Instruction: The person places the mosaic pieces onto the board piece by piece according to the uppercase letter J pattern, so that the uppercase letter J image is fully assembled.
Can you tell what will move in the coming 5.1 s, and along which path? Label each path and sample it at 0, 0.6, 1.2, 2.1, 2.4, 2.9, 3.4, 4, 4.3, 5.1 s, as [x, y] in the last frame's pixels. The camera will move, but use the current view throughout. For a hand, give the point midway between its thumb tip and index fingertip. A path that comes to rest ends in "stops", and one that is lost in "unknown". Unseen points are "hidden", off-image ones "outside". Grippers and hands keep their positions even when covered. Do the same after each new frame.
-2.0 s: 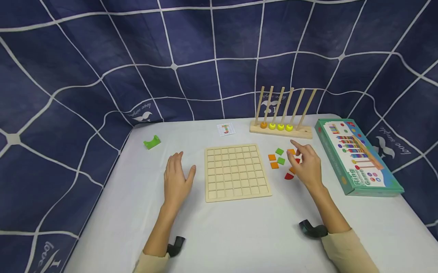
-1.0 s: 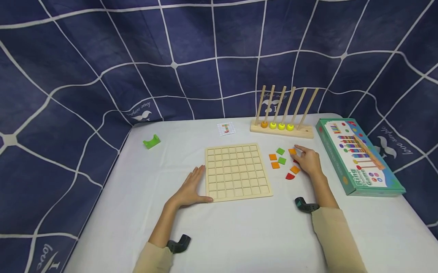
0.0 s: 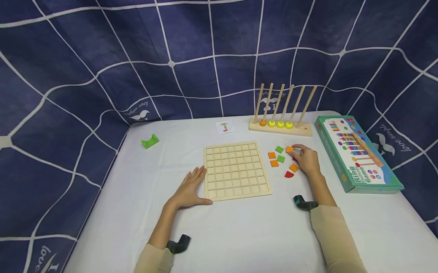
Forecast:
orange square tile: [289, 149] [271, 149] [237, 157] [223, 155] stops
green square tile: [279, 149] [279, 149] [279, 149] [279, 149] [279, 149] [279, 149] [279, 149] [279, 150] [279, 150] [243, 149]
right hand: [291, 150] [272, 150] [236, 158] [222, 156] [222, 155] [233, 152] [271, 148] [281, 151] [281, 151] [244, 150]

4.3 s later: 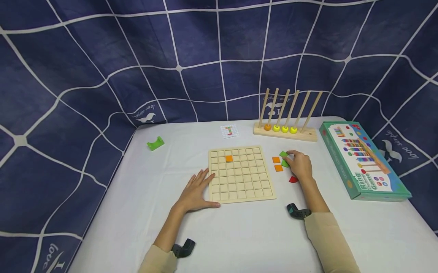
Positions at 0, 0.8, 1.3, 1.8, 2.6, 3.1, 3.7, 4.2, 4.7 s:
green square tile: [283, 155] [248, 153] [233, 155] stops
orange square tile: [276, 160] [276, 160] [276, 160] [276, 160] [276, 160] [276, 160] [276, 158] [254, 157] [240, 156]
right hand: [286, 156] [249, 153] [233, 156] [231, 157] [269, 155] [276, 161] [276, 158] [253, 157] [239, 156]

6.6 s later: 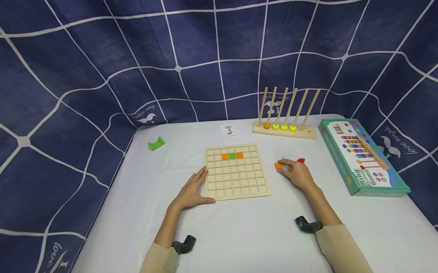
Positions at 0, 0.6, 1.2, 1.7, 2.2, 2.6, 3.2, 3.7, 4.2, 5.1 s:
orange square tile: [278, 165] [269, 164] [240, 162] [232, 160] stops
green square tile: [284, 160] [284, 160] [284, 160] [284, 160] [284, 160] [284, 160] [284, 160] [285, 161] [278, 160] [237, 168]
right hand: [278, 168] [268, 166] [238, 163] [230, 161] [230, 162] [234, 162] [273, 161] [286, 163] [278, 162] [234, 169]

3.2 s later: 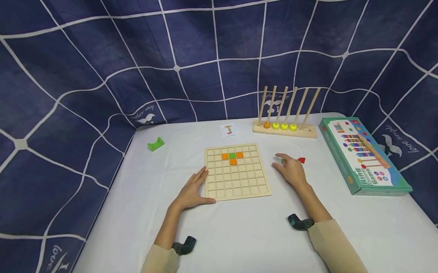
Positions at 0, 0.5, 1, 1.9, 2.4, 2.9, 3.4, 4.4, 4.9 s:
green square tile: [283, 161] [285, 160] [278, 160] [237, 168] stops
right hand: [273, 160] [286, 162] [278, 162] [235, 169] [232, 169] [243, 168] [276, 168] [299, 170] [300, 170]

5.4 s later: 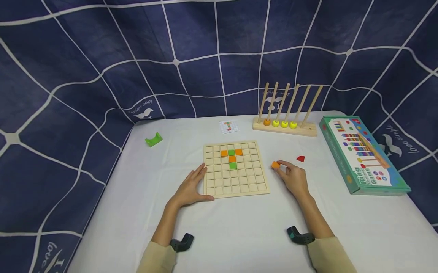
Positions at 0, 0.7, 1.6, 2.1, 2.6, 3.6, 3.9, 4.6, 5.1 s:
orange square tile: [275, 165] [244, 171] [234, 173] stops
red quarter-circle tile: [293, 175] [293, 175] [293, 175] [293, 175] [293, 175] [269, 172] [247, 176] [234, 180] [234, 180]
right hand: [276, 167] [242, 172] [232, 174] [266, 168] [290, 175] [267, 175] [244, 179] [231, 183] [230, 183]

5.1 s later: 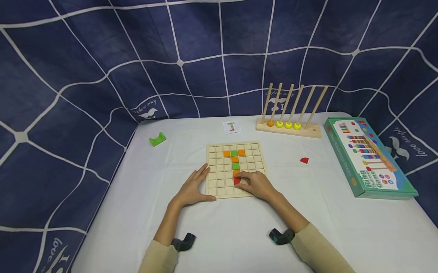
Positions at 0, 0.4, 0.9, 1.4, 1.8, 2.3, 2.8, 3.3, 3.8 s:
red quarter-circle tile: [305, 160] [305, 160] [305, 160] [304, 160] [303, 161] [299, 162] [298, 161] [283, 161] [244, 173]
right hand: [232, 183] [234, 182] [277, 161] [305, 162] [303, 162] [297, 162] [301, 163] [284, 163] [243, 175]

